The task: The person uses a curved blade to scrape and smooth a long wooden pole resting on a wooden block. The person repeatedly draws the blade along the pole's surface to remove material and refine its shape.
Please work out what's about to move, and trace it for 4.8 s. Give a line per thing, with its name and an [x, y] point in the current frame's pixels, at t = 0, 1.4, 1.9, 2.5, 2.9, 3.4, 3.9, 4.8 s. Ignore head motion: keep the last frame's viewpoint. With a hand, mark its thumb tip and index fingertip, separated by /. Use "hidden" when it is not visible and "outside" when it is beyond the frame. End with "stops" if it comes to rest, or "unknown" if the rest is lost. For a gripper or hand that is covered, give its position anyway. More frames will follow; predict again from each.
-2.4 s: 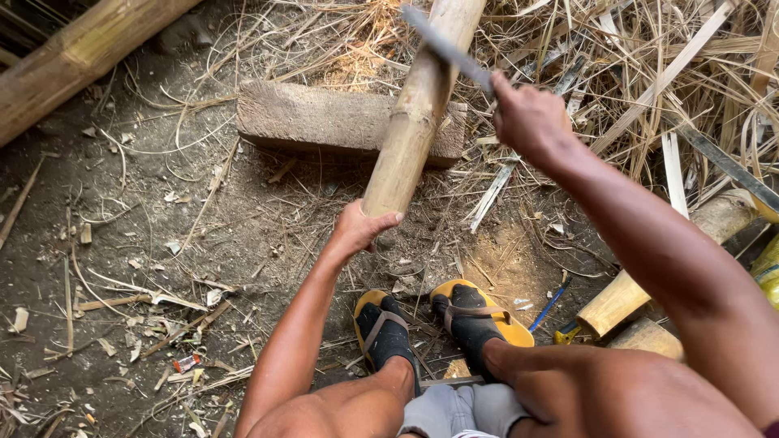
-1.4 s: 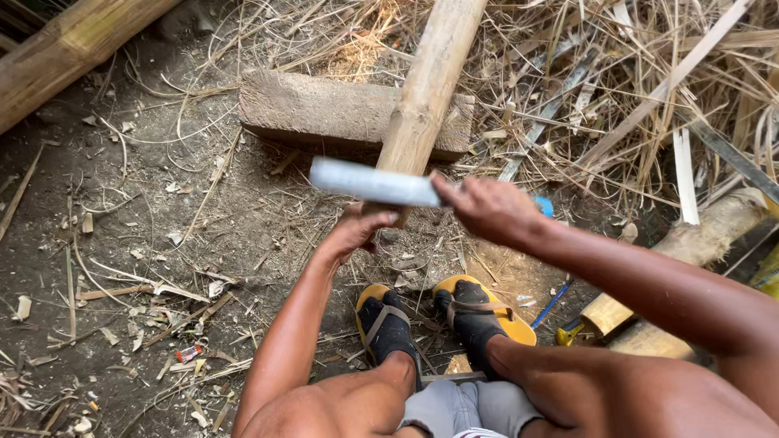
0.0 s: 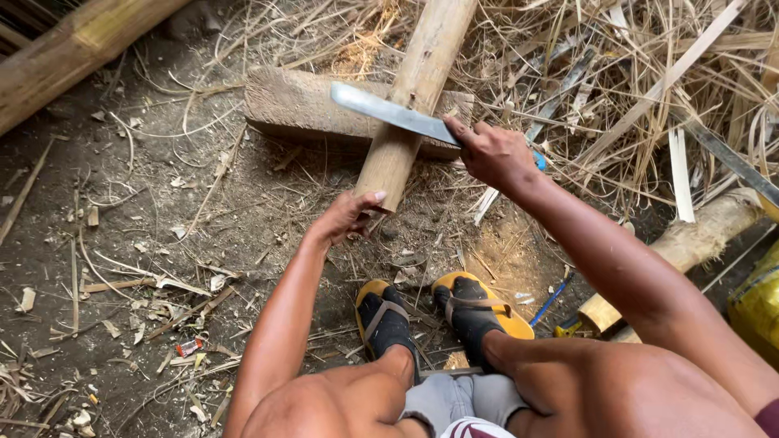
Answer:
long pale scraped bamboo pole: [420, 91] [432, 95] [431, 95] [435, 105] [429, 94] [424, 102] [428, 95] [436, 93]
machete with blue-tipped handle: [404, 118] [416, 109] [511, 37] [391, 168] [417, 120] [383, 192] [406, 112] [409, 106]
left hand: [381, 197]/[379, 203] [409, 208]/[377, 197] [410, 209]/[378, 193] [412, 212]/[396, 195] [408, 210]/[392, 200] [400, 209]/[394, 202] [397, 199]/[388, 195] [413, 205]/[397, 193]
right hand: [456, 141]/[439, 122] [468, 150]/[473, 147] [525, 85]/[536, 84] [458, 176]/[460, 173] [483, 147]/[482, 132] [451, 180]/[447, 171] [474, 123]/[483, 122] [467, 140]/[471, 134]

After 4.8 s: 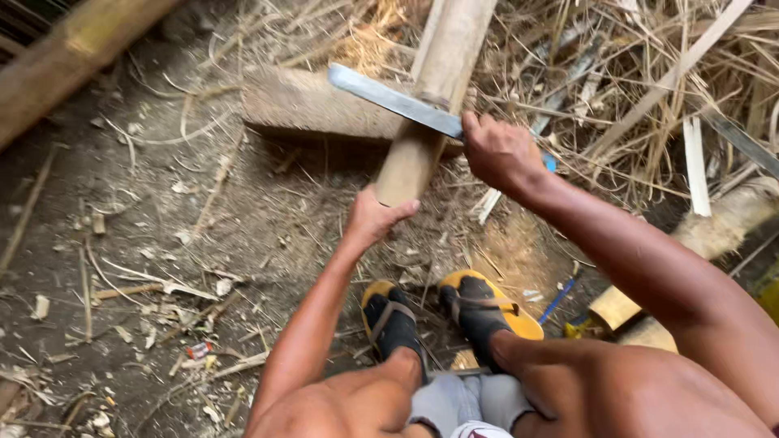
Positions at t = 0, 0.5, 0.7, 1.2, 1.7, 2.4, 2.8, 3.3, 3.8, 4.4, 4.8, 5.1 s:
long pale scraped bamboo pole: [436, 91] [434, 97] [422, 109] [429, 105] [428, 97] [424, 106] [445, 83] [432, 99] [442, 101] [427, 113] [423, 102] [425, 102]
machete with blue-tipped handle: [408, 107] [390, 145] [419, 83] [401, 115] [450, 35] [391, 165] [426, 98] [379, 171] [389, 165] [426, 87] [371, 206] [386, 149]
left hand: [415, 208]/[398, 195] [412, 206]/[398, 196] [412, 204]/[400, 192] [406, 213]/[398, 209] [404, 210]/[394, 204] [392, 205]/[391, 203] [419, 209]/[384, 194] [408, 210]/[396, 185] [421, 224]/[391, 209] [418, 221]/[394, 208] [396, 220]/[396, 213] [393, 216]/[393, 217]
right hand: [468, 140]/[472, 133] [460, 168]/[461, 163] [489, 105]/[494, 100] [465, 140]/[466, 135] [504, 84]/[506, 83] [472, 144]/[476, 137] [494, 131]/[496, 129] [452, 176]/[450, 170] [465, 175]/[468, 169] [499, 114]/[503, 101] [453, 185]/[455, 177] [453, 174]/[454, 167]

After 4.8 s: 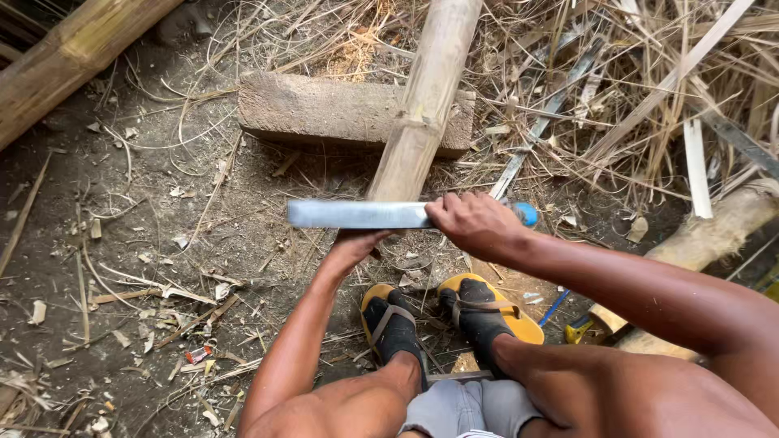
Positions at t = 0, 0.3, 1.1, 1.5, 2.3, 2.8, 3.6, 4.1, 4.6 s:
long pale scraped bamboo pole: [424, 109] [425, 109] [423, 123] [416, 99] [345, 150] [293, 167] outside outside outside
machete with blue-tipped handle: [371, 214] [386, 157] [481, 56] [479, 66] [450, 53] [543, 117] outside outside [355, 164]
left hand: [397, 228]/[396, 220] [394, 224]/[393, 224] [384, 225]/[382, 233] [431, 123]/[390, 100] [355, 247]/[321, 238] [276, 172]/[273, 158] [158, 56]/outside outside outside
right hand: [454, 193]/[455, 184] [454, 181]/[455, 175] [516, 97]/[520, 92] [502, 144]/[512, 134] [510, 106]/[513, 81] [533, 126]/[548, 108] [581, 130]/[602, 67] [566, 152]/[583, 110] [449, 248]/[441, 227]

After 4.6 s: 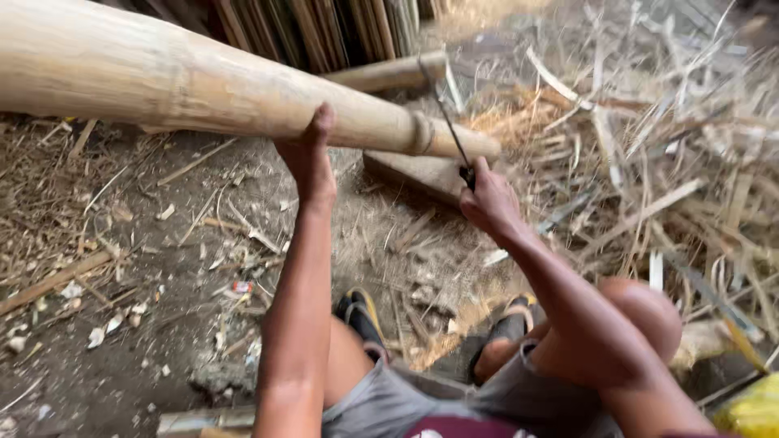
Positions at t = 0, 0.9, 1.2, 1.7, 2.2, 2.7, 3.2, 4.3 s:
long pale scraped bamboo pole: [298, 107] [321, 104] [330, 102] [335, 110] [324, 104] [320, 95] [321, 102] [323, 87]
machete with blue-tipped handle: [448, 122] [451, 144] [411, 126] [420, 132] [443, 110] [420, 118] [453, 158] [440, 116]
left hand: [323, 110]/[278, 86] [344, 139]/[330, 143] [349, 132]/[331, 93] [351, 138]/[332, 106] [340, 133]/[322, 98] [342, 122]/[322, 85] [341, 128]/[318, 89] [337, 117]/[314, 74]
right hand: [471, 178]/[470, 169] [453, 163]/[453, 158] [436, 184]/[441, 179] [440, 180]/[448, 171] [453, 185]/[455, 181] [444, 183]/[448, 181] [455, 189]/[456, 186] [450, 190]/[452, 192]

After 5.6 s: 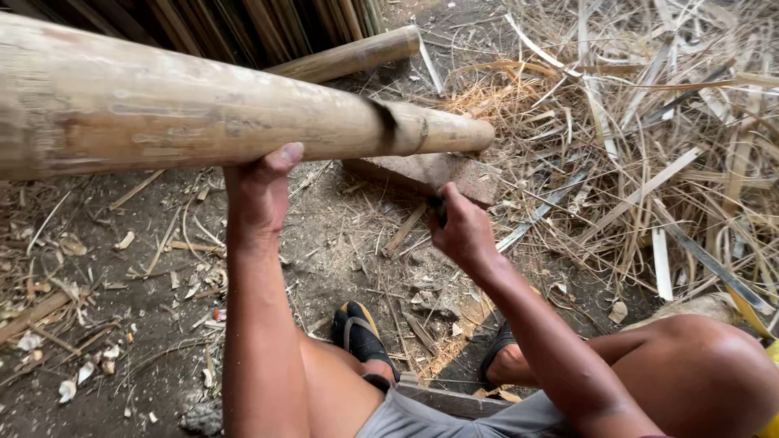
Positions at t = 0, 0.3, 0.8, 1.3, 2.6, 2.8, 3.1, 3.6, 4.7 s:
long pale scraped bamboo pole: [270, 117] [267, 121] [274, 122] [293, 132] [310, 143] [301, 137] stops
machete with blue-tipped handle: [433, 201] [403, 134] [466, 151] [436, 110] [455, 103] [465, 117] [446, 99] [444, 101] [431, 93]
left hand: [289, 152]/[261, 98] [291, 157]/[265, 106] [302, 158]/[266, 106] [326, 149]/[268, 117] [383, 164]/[323, 129] [371, 161]/[309, 125] [378, 166]/[325, 134] [371, 167]/[324, 138] [365, 158]/[309, 130]
right hand: [441, 199]/[444, 194] [442, 201]/[447, 199] [466, 212]/[468, 203] [445, 193]/[447, 183] [469, 185]/[474, 174] [477, 190]/[480, 176] [461, 175]/[464, 168] [461, 176]/[463, 166] [462, 179]/[466, 179]

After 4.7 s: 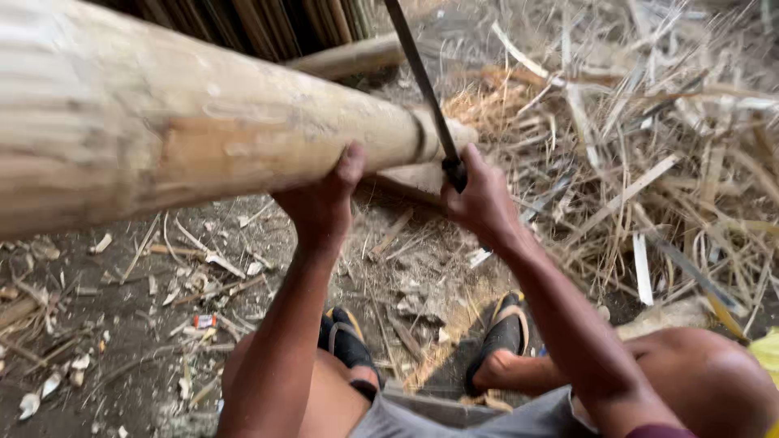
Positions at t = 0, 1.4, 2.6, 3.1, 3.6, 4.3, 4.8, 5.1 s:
long pale scraped bamboo pole: [292, 128] [289, 136] [277, 122] [289, 109] [292, 132] [292, 143] stops
machete with blue-tipped handle: [426, 91] [399, 112] [461, 165] [470, 157] [424, 109] [442, 153] [433, 121] [437, 175]
left hand: [358, 147]/[302, 117] [348, 159]/[304, 133] [301, 135]/[235, 102] [308, 123]/[258, 104] [319, 142]/[241, 134] [332, 150]/[258, 137] [328, 143]/[264, 130] [328, 146]/[265, 130]
right hand: [454, 179]/[458, 178] [440, 189]/[443, 182] [469, 187]/[470, 173] [478, 214]/[483, 199] [437, 197]/[438, 188] [439, 203]/[443, 196] [442, 202]/[444, 192] [437, 203]/[438, 197]

